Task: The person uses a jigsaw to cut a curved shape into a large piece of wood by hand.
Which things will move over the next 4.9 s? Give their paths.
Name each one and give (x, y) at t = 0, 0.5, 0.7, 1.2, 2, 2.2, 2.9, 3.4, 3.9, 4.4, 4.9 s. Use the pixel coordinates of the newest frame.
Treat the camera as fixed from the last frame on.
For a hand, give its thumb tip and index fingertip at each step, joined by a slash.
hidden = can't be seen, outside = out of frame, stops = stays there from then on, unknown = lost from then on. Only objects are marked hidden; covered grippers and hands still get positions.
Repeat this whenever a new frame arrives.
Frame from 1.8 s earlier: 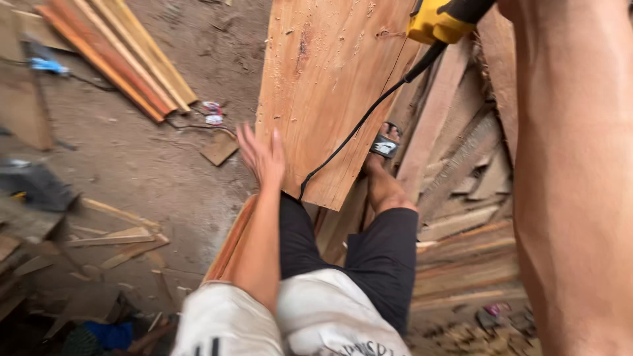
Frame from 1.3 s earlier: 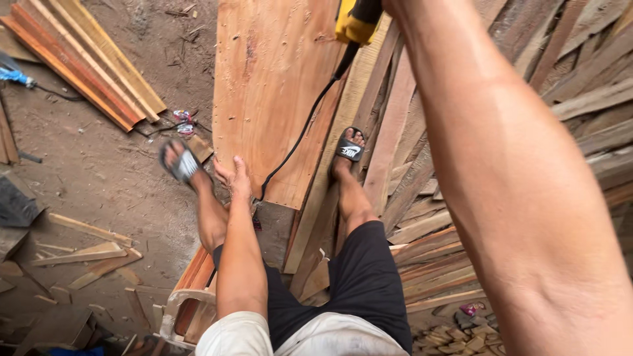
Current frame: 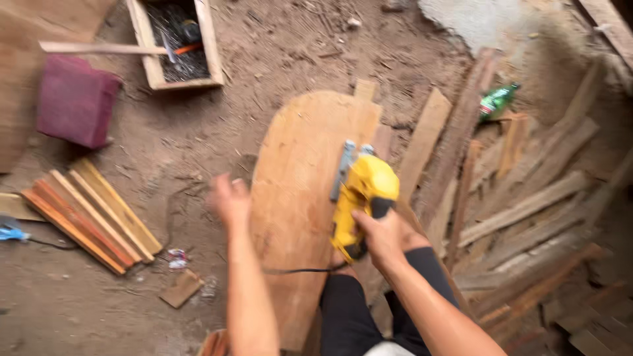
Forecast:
yellow corded jigsaw: (364, 201) (377, 201) (376, 197) (370, 191) (377, 178) (380, 178) (381, 172) (382, 166) (394, 162) (397, 156) (396, 149)
left hand: (238, 181)/(225, 176) (238, 183)/(226, 179) (272, 155)/(249, 153) (279, 155)/(256, 155) (281, 154)/(256, 153) (280, 154)/(257, 154) (279, 152)/(256, 152) stops
right hand: (357, 211)/(364, 205) (370, 235)/(378, 210) (365, 234)/(374, 209) (359, 221)/(366, 216) (371, 206)/(376, 204) (376, 207)/(381, 203) (381, 204)/(386, 195) (384, 200)/(390, 191) (402, 198)/(403, 187) (408, 194)/(408, 186) (407, 188)/(408, 181)

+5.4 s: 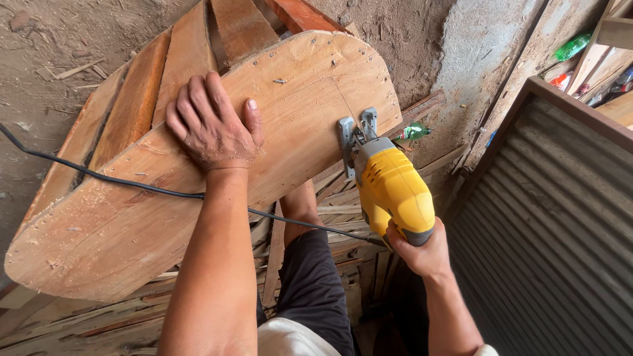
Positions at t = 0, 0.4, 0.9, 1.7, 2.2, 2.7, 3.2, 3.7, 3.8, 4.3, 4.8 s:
yellow corded jigsaw: (391, 186) (395, 182) (395, 177) (394, 169) (394, 164) (397, 160) (396, 155) (395, 150) (396, 150) (394, 147) (395, 144)
right hand: (391, 236)/(393, 228) (402, 233)/(401, 228) (404, 230)/(403, 224) (403, 224)/(404, 215) (403, 220)/(406, 213) (404, 216)/(407, 206) (404, 212)/(407, 202) (405, 210)/(408, 194) stops

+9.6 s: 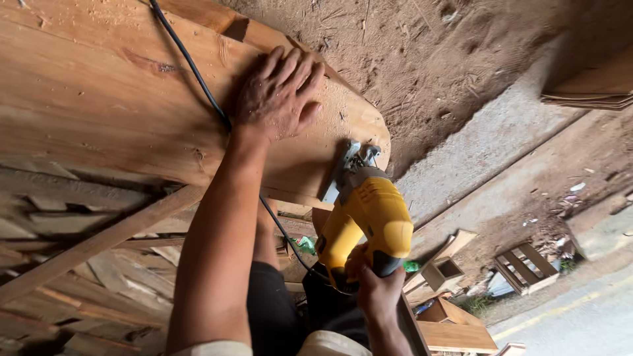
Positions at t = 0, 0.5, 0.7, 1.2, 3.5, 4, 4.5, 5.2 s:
yellow corded jigsaw: (369, 218) (370, 213) (369, 216) (380, 213) (387, 206) (390, 201) (388, 206) (392, 200)
left hand: (321, 106)/(320, 62) (154, 84)/(110, 59) (152, 82)/(107, 59) (158, 84)/(112, 63) unknown
right hand: (360, 262)/(364, 251) (364, 257)/(369, 250) (366, 256)/(372, 250) (376, 255)/(381, 247) (397, 249)/(401, 240) (403, 245)/(404, 236) (401, 249)/(403, 235) (407, 246)/(408, 237)

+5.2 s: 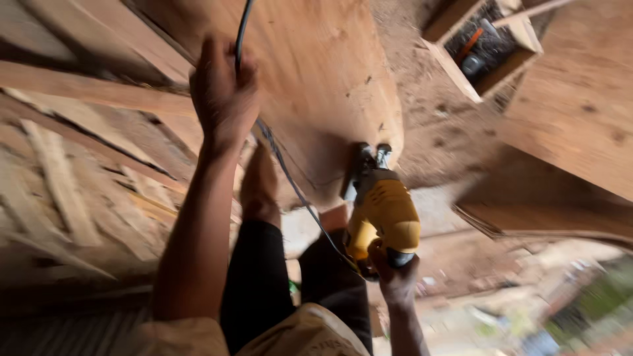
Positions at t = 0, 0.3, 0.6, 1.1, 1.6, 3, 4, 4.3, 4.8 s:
yellow corded jigsaw: (382, 213) (382, 216) (384, 219) (384, 219) (384, 219) (384, 214) (388, 209) (393, 206) (394, 202)
left hand: (254, 62)/(239, 56) (266, 203)/(261, 188) outside/(472, 331) (405, 332)/(401, 297) (363, 260)/(335, 220) (244, 81)/(196, 84) (248, 89)/(198, 85) stops
right hand: (373, 254)/(376, 248) (372, 256)/(380, 246) (468, 317)/(443, 282) (492, 246)/(483, 250) (448, 236)/(458, 221) (380, 253)/(382, 248) (383, 250)/(388, 243) (389, 247)/(395, 241) (392, 243)/(397, 238)

